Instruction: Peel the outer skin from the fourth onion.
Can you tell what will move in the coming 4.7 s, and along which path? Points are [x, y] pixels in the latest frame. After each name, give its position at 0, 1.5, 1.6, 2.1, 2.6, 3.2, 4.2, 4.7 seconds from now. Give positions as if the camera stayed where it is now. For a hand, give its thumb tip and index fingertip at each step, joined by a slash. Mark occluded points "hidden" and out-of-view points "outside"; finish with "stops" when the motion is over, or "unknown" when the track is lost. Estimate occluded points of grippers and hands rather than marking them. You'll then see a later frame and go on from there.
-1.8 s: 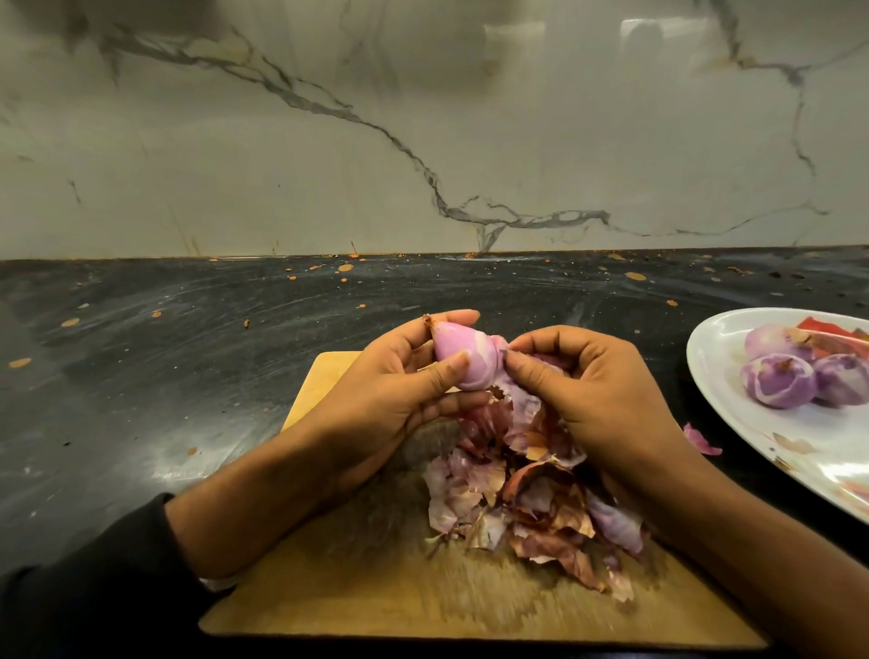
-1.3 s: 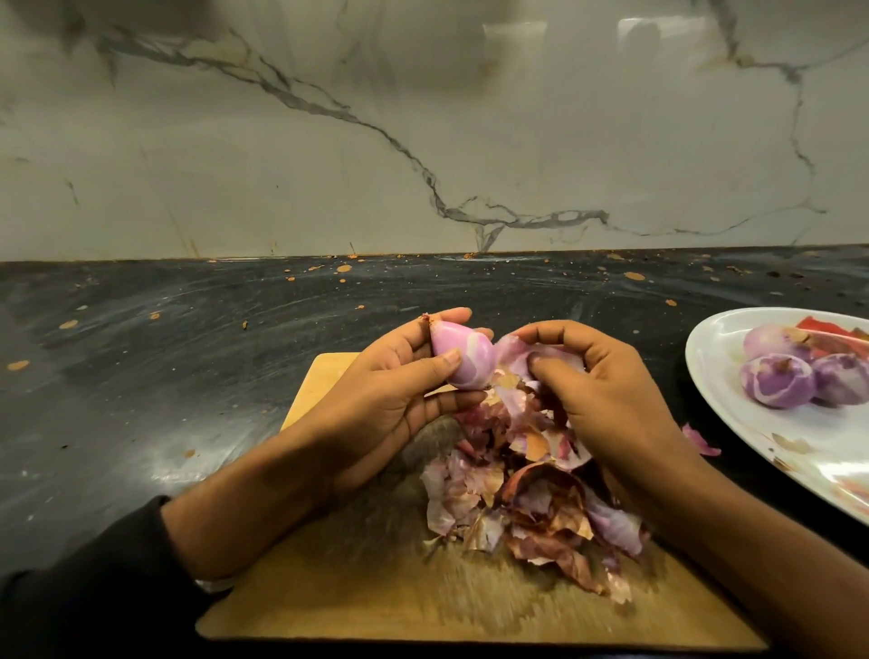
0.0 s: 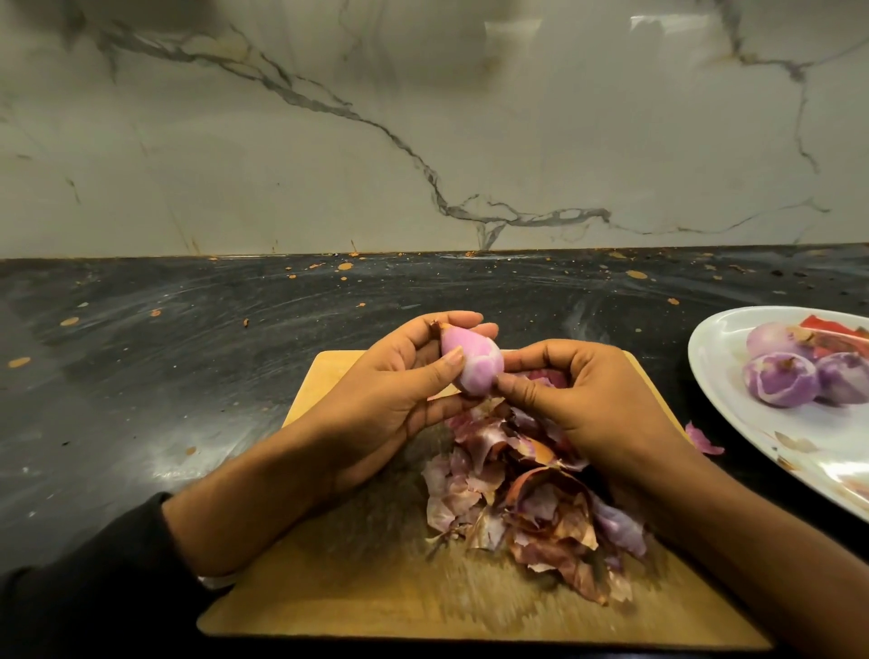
left hand: [462, 360]/[480, 326] [469, 362]/[482, 315] [470, 366]/[478, 316] [477, 370]/[492, 329] [474, 365]/[485, 327] [481, 380]/[479, 333] [453, 335]/[488, 336] [460, 345]/[483, 350]
right hand: [494, 380]/[493, 366] [493, 371]/[501, 351] [488, 376]/[498, 348] [469, 403]/[503, 364] [472, 389]/[506, 368] [474, 398]/[495, 370] [471, 401]/[501, 356] [468, 401]/[498, 381]

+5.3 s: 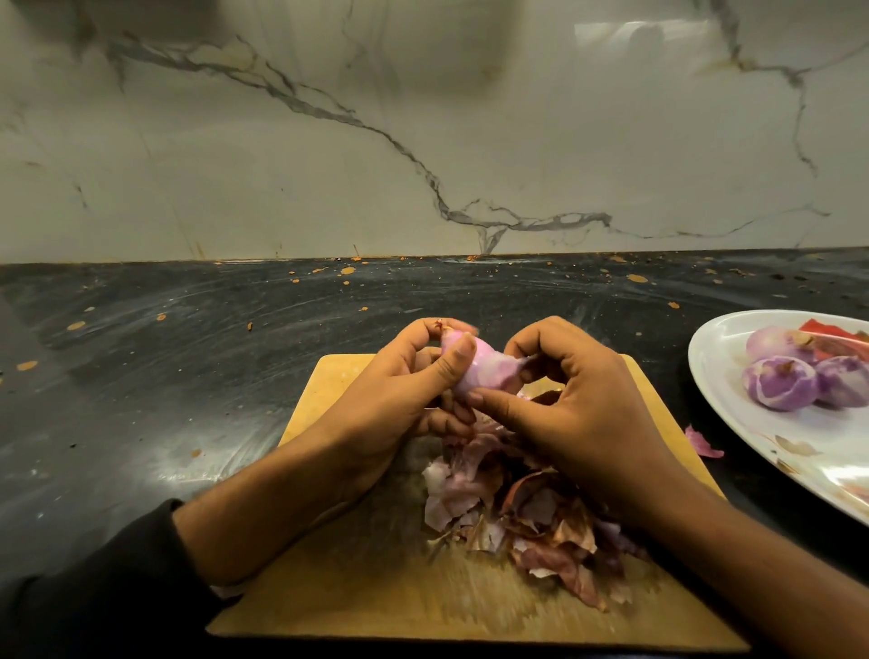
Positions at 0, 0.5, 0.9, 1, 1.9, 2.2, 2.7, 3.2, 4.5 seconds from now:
left hand: [471, 345]/[480, 342] [463, 344]/[486, 357] [467, 340]/[480, 341] [467, 342]/[483, 330] [453, 331]/[474, 341] [466, 345]/[476, 342] [463, 339]/[472, 346] [471, 348]/[492, 333] [478, 350]/[492, 383]
right hand: [468, 392]/[501, 372] [476, 390]/[501, 371] [494, 376]/[505, 379] [494, 372]/[505, 377] [472, 397]/[497, 353] [474, 399]/[505, 359] [477, 385]/[501, 371] [508, 362]/[503, 356] [501, 377]/[505, 379]

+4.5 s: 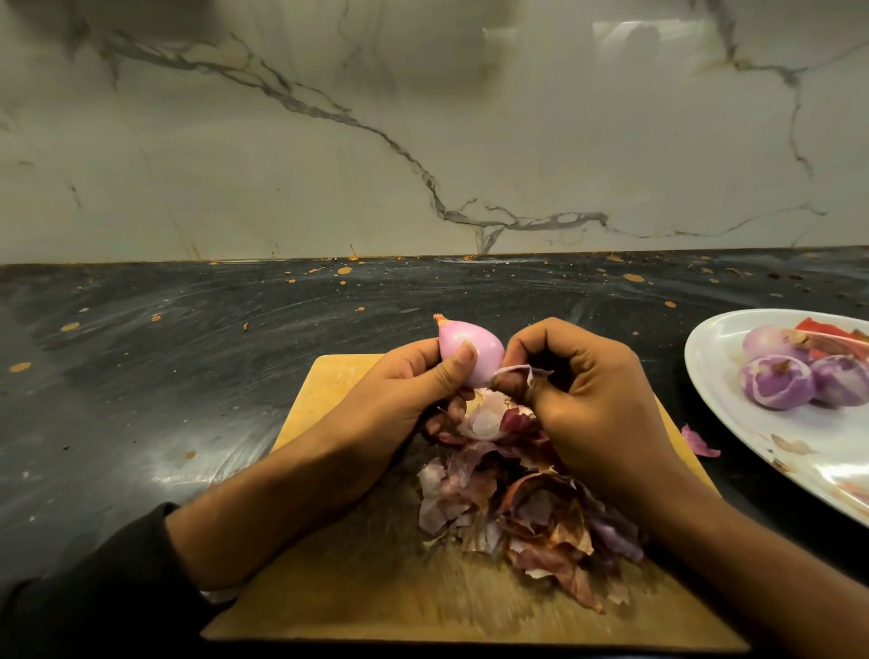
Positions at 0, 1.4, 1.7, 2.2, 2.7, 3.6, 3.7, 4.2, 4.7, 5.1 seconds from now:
small purple onion: [471, 351] [453, 336] [472, 360] [471, 355] [476, 361] [473, 379] [475, 379] [472, 381] [458, 367] [457, 369]
left hand: [473, 350]/[488, 383] [479, 372]/[463, 320] [494, 393]/[486, 334] [482, 376]/[486, 336] [459, 344]/[491, 342] [494, 365]/[499, 367] [485, 367]/[496, 369] [473, 333]/[512, 371] [483, 364]/[488, 344] [488, 361]/[479, 348]
right hand: [496, 377]/[500, 379] [500, 353]/[497, 354] [513, 353]/[512, 333] [523, 352]/[505, 335] [524, 347]/[511, 368] [518, 363]/[518, 396] [520, 363]/[518, 395] [528, 373]/[539, 390] [505, 354]/[488, 376] [504, 359]/[506, 384]

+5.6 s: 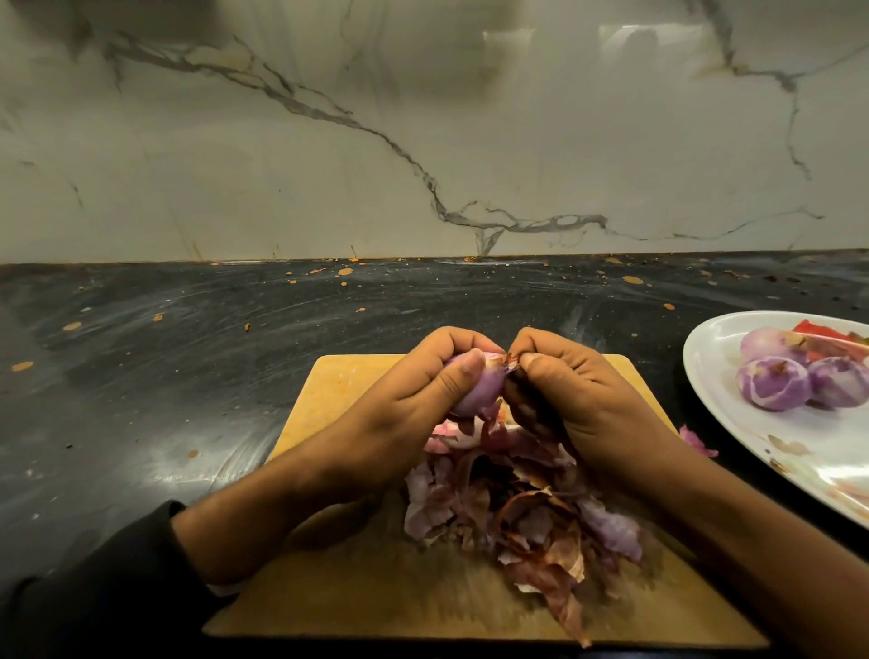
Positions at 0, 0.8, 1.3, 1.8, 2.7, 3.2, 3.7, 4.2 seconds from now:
small purple onion: [475, 383] [449, 357] [454, 375] [461, 381] [458, 374] [467, 381] stops
left hand: [476, 356]/[500, 362] [452, 331]/[475, 323] [501, 415]/[480, 352] [496, 402]/[485, 350] [501, 411]/[481, 348] [509, 397]/[503, 345] [512, 416]/[506, 347] [511, 444]/[503, 359]
right hand: [514, 361]/[518, 391] [499, 384]/[540, 429] [492, 352]/[494, 373] [504, 362]/[489, 358] [506, 367]/[492, 353] [511, 356]/[502, 354] [503, 359]/[504, 353] [501, 363]/[506, 355]

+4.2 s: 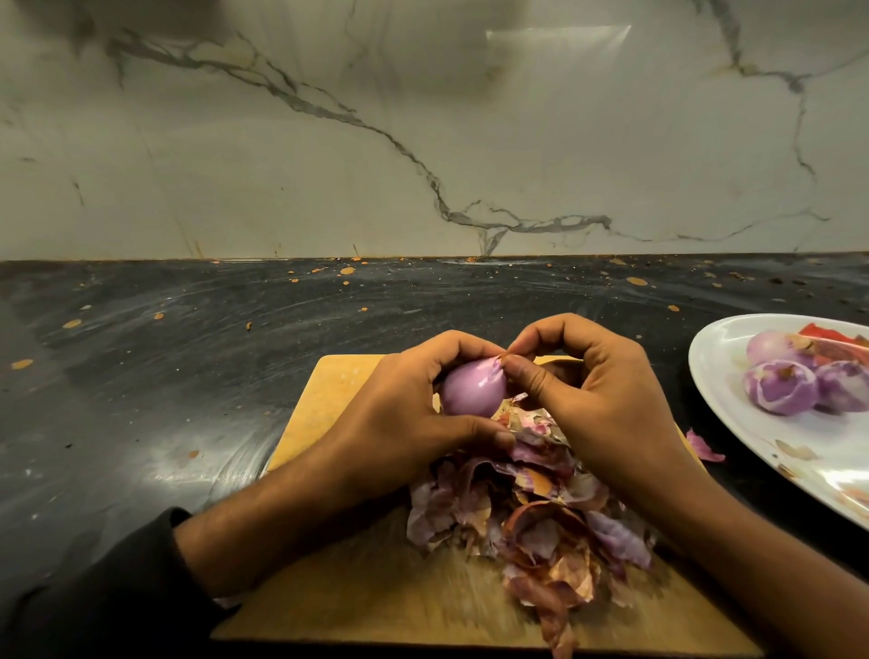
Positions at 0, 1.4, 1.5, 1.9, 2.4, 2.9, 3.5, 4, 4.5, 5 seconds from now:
small purple onion: [474, 387] [469, 354] [469, 354] [471, 366] [483, 377] [489, 379] [479, 371] [471, 367] stops
left hand: [517, 447]/[509, 361] [480, 365]/[490, 325] [470, 359]/[482, 326] [470, 348]/[487, 336] [504, 394]/[496, 357] [492, 381]/[512, 354] [497, 380]/[496, 356] [479, 350]/[500, 353] [484, 369]/[498, 350] [487, 372]/[498, 351]
right hand: [507, 365]/[512, 357] [525, 370]/[507, 375] [520, 371]/[502, 358] [514, 362]/[506, 341] [521, 361]/[511, 355] [521, 361]/[519, 360] [519, 357]/[507, 357] [520, 342]/[500, 368] [510, 357]/[497, 379] [513, 359]/[499, 378]

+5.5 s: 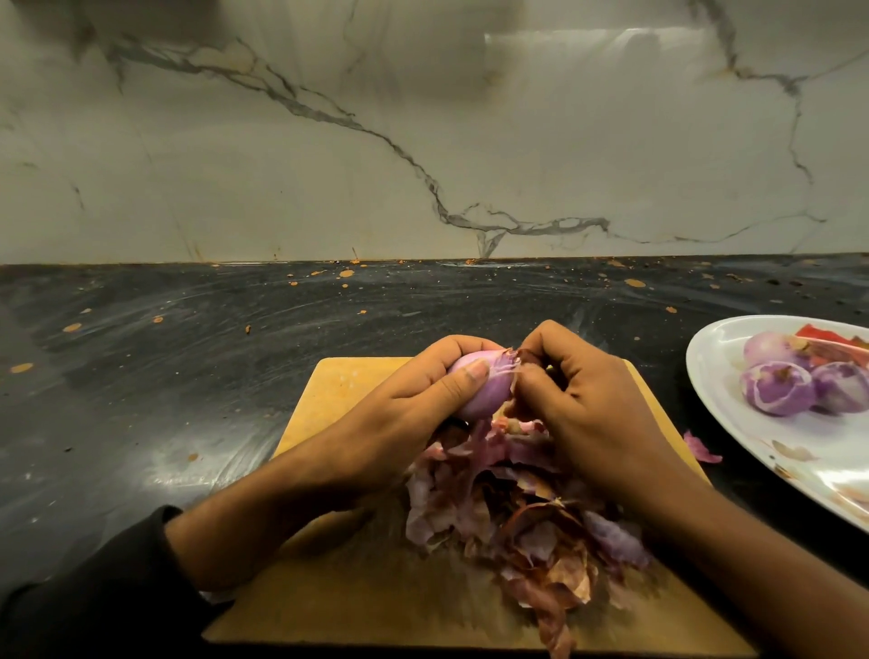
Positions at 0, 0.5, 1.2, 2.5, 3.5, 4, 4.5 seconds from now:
small purple onion: [482, 382] [466, 378] [465, 379] [464, 370] [471, 377] stops
left hand: [478, 367]/[505, 363] [466, 360]/[485, 364] [485, 372]/[493, 355] [465, 347]/[478, 352] [477, 371]/[490, 359] stops
right hand: [518, 365]/[525, 383] [515, 357]/[495, 354] [517, 366]/[502, 378] [503, 368]/[500, 367] [504, 371]/[503, 351] [501, 375]/[501, 355] [498, 377]/[506, 350]

